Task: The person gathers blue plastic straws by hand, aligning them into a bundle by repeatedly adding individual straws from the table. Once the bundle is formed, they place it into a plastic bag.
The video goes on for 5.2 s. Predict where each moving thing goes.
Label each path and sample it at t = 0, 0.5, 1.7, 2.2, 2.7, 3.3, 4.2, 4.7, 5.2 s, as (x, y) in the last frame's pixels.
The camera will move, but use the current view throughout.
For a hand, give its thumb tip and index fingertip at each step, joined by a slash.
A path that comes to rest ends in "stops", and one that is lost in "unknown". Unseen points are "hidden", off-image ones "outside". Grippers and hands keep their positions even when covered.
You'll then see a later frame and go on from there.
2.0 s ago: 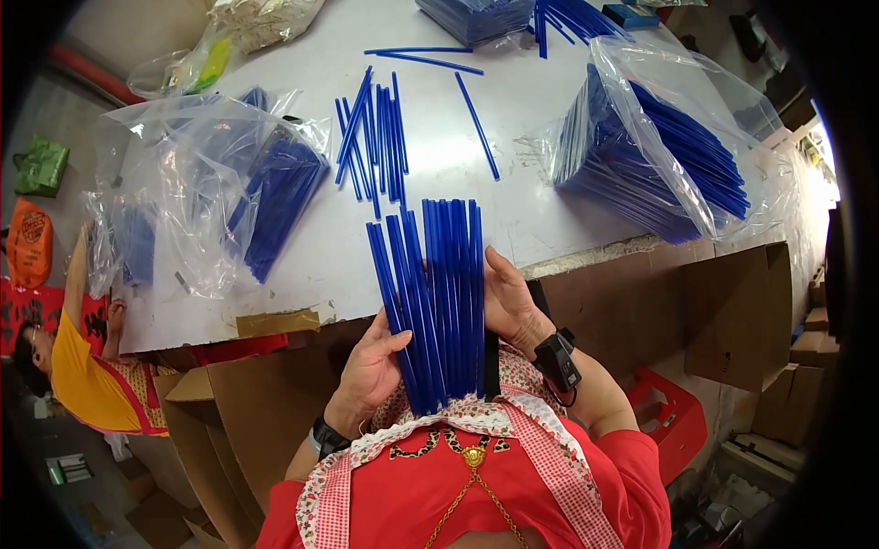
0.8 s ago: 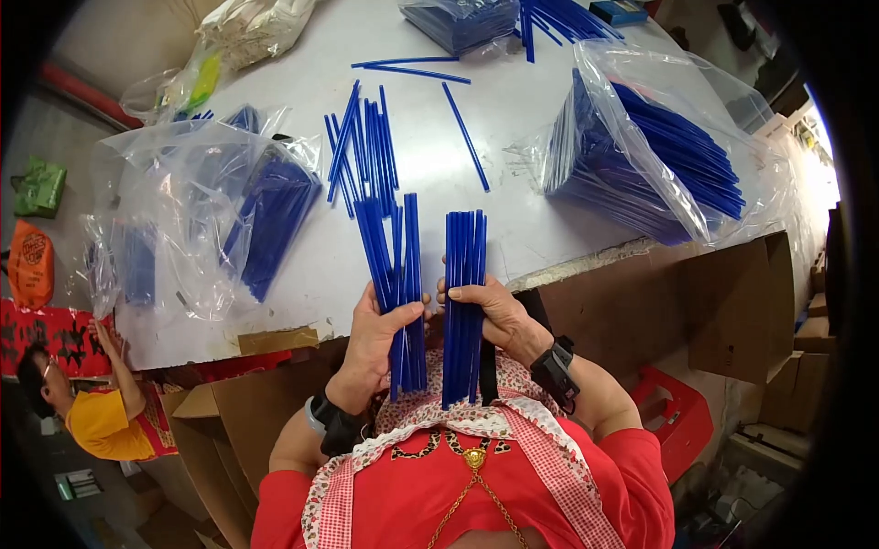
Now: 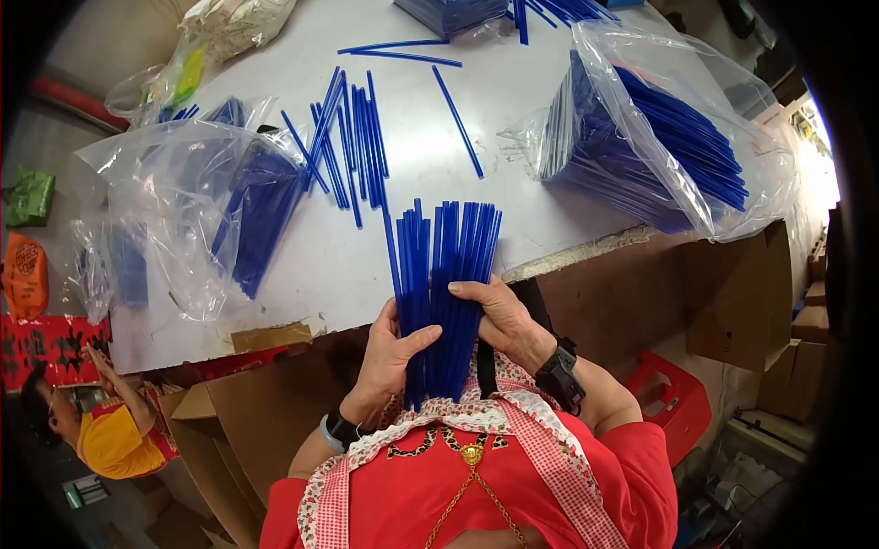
bundle of blue straws: (442, 302) (432, 305) (422, 310) (419, 311) (417, 307) (480, 283) (458, 280) (433, 306) (420, 314)
left hand: (437, 326)/(426, 295) (409, 328)/(410, 304) (415, 339)/(411, 308) (423, 338)/(408, 305) (420, 329)/(411, 306) (388, 253)/(377, 235) (439, 275)/(439, 257) (427, 340)/(424, 301) (442, 340)/(438, 307)
right hand: (453, 285)/(443, 266) (449, 282)/(427, 265) (437, 292)/(421, 280) (415, 298)/(417, 283) (416, 289)/(414, 260) (472, 262)/(468, 255) (463, 265)/(457, 251) (459, 270)/(426, 271) (425, 290)/(409, 274)

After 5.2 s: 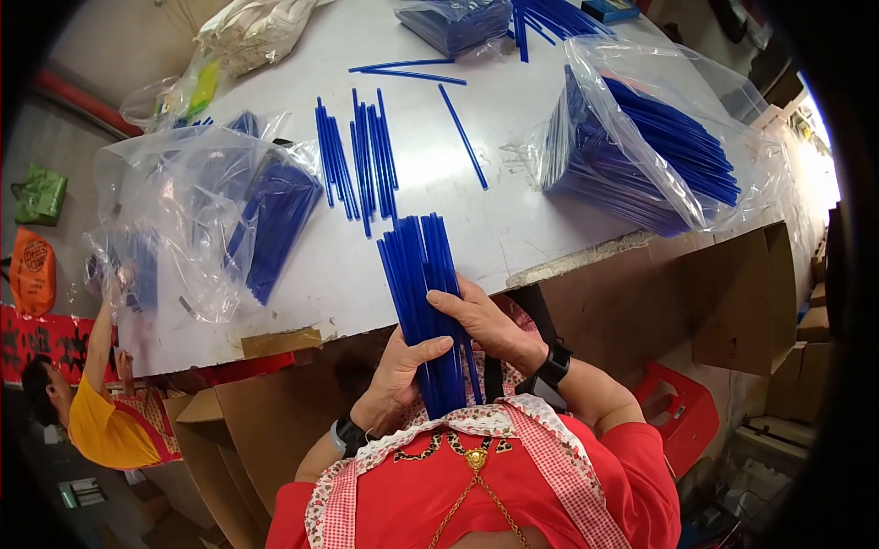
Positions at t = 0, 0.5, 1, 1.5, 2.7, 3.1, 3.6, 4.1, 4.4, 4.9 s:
bundle of blue straws: (429, 316) (408, 313) (386, 322) (410, 318) (417, 303) (417, 310) (422, 310) (423, 314) (433, 308) (421, 307)
single blue straw: hidden hidden (406, 147) (410, 125) stops
left hand: (449, 340)/(446, 310) (433, 340)/(429, 311) (415, 348)/(408, 325) (422, 345)/(423, 321) (435, 336)/(399, 288) (409, 332)/(387, 292) (413, 337)/(395, 302) (440, 350)/(422, 311) (441, 343)/(419, 301) (414, 334)/(402, 304)
right hand: (433, 291)/(418, 278) (420, 300)/(419, 279) (414, 147)/(414, 136) (420, 290)/(403, 273) (404, 301)/(404, 265) (426, 295)/(409, 272) (435, 296)/(412, 274) (426, 300)/(409, 281) (419, 287)/(421, 258) (424, 297)/(410, 271)

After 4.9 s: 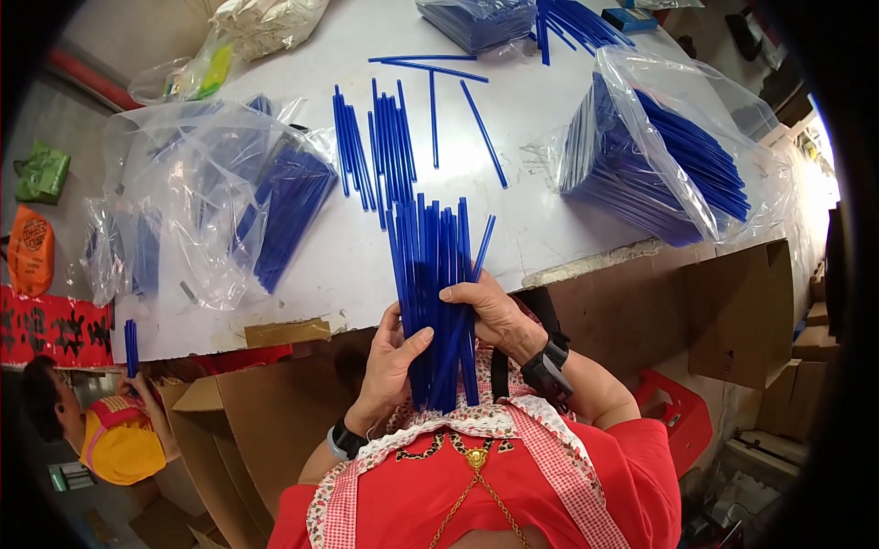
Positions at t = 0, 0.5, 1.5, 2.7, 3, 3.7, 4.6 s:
bundle of blue straws: (437, 302) (440, 304) (441, 302) (442, 341) (448, 259) (432, 306) (441, 303)
left hand: (430, 330)/(417, 298) (415, 325)/(410, 296) (447, 332)/(424, 292) (436, 375)/(444, 341) (440, 330)/(444, 293) (448, 359)/(458, 344) (435, 352)/(438, 338)
right hand: (442, 292)/(427, 265) (451, 289)/(431, 253) (439, 276)/(428, 250) (458, 323)/(428, 276) (426, 317)/(411, 279) (446, 290)/(428, 257) (464, 287)/(435, 254)

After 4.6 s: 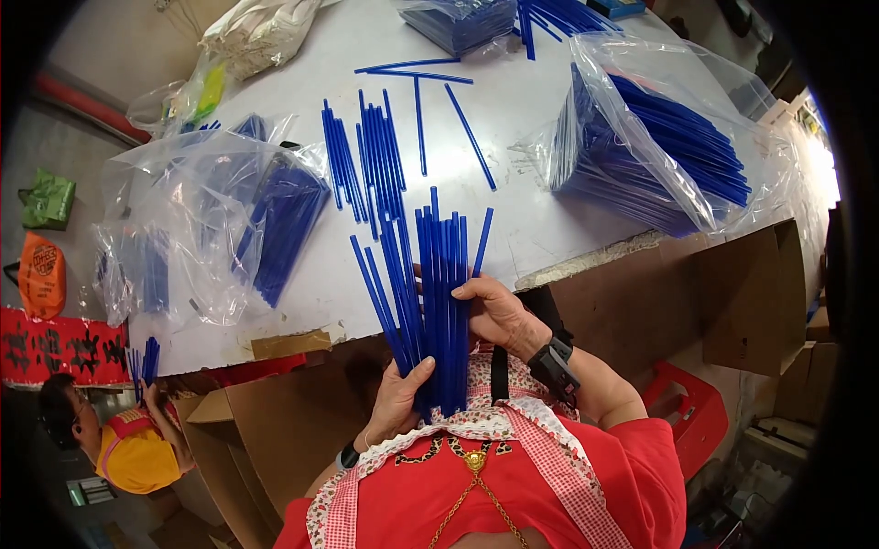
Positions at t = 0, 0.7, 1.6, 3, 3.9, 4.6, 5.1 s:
bundle of blue straws: hidden hidden hidden hidden hidden (89, 148) (441, 295)
crumpled clear plastic bag of straws: (213, 220) (213, 220) (213, 220) (213, 220) (261, 212) (177, 224) (186, 217)
left hand: (431, 359)/(434, 344) (436, 363)/(426, 341) (424, 357)/(417, 336) (210, 296)/(210, 277) (271, 228)/(265, 216) (117, 187)/(97, 189) (458, 331)/(463, 299)
right hand: (454, 294)/(426, 262) (448, 297)/(429, 268) (447, 291)/(434, 252) (697, 144)/(677, 86) (713, 173)/(699, 120) (644, 242)/(622, 193) (468, 265)/(428, 273)

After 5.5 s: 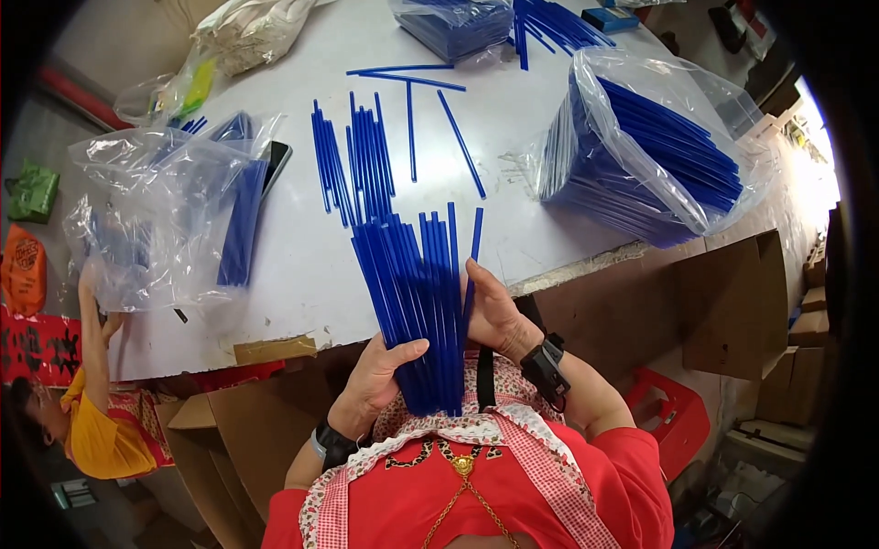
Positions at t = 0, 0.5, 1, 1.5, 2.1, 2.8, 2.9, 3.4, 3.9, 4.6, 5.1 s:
bundle of blue straws: (419, 313) (416, 316) (388, 329) (369, 335) (366, 335) (370, 330) (375, 327) (403, 318) (414, 321) stops
single blue straw: hidden hidden hidden hidden (386, 271) (380, 149) (359, 143) (304, 126) (303, 136) stops
left hand: (426, 342)/(428, 319) (424, 344)/(423, 319) (424, 353)/(416, 332) (407, 361)/(399, 337) (404, 360)/(395, 332) (412, 358)/(404, 332) (414, 355)/(409, 332) (411, 343)/(416, 328) (407, 345)/(412, 325) (400, 350)/(408, 328) (394, 353)/(404, 331)
right hand: (467, 256)/(422, 262) (457, 267)/(419, 265) (428, 258)/(417, 250) (388, 206)/(371, 216) (403, 190)/(371, 209) (407, 150)/(407, 158) (402, 206)/(386, 216) (436, 268)/(405, 266) (468, 250)/(412, 261) (477, 248)/(420, 258) (479, 250)/(425, 257)

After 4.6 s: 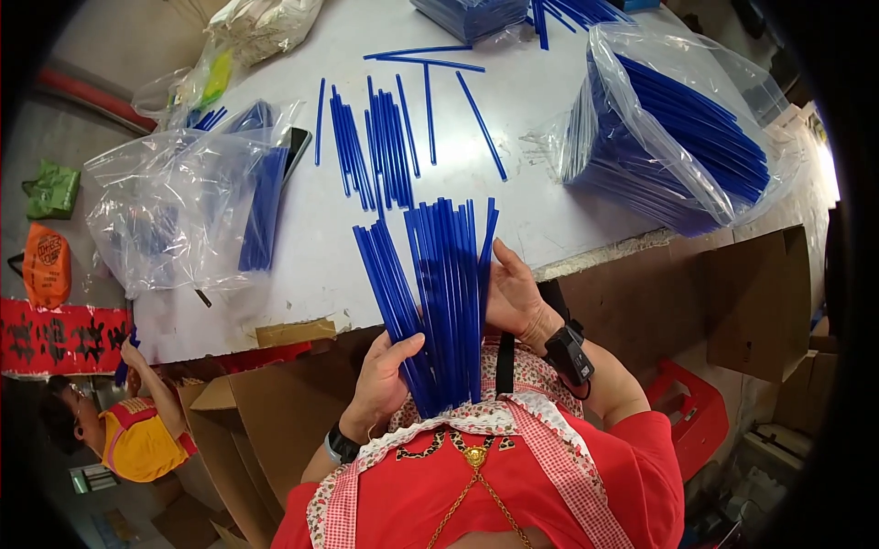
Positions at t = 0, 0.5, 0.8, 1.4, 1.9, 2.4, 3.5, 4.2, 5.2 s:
left hand: (417, 335)/(427, 313) (411, 338)/(423, 316) (407, 339)/(422, 313) (405, 339)/(419, 310) (424, 336)/(424, 304) (426, 335)/(417, 308) (432, 339)/(418, 305) (416, 339)/(415, 312) (453, 351)/(461, 325)
right hand: (497, 233)/(440, 242) (500, 235)/(445, 242) (500, 237)/(454, 240) (488, 252)/(456, 248) (468, 263)/(442, 257) (448, 274)/(419, 268) (447, 271)/(421, 258) (457, 263)/(425, 254) (460, 231)/(418, 244)

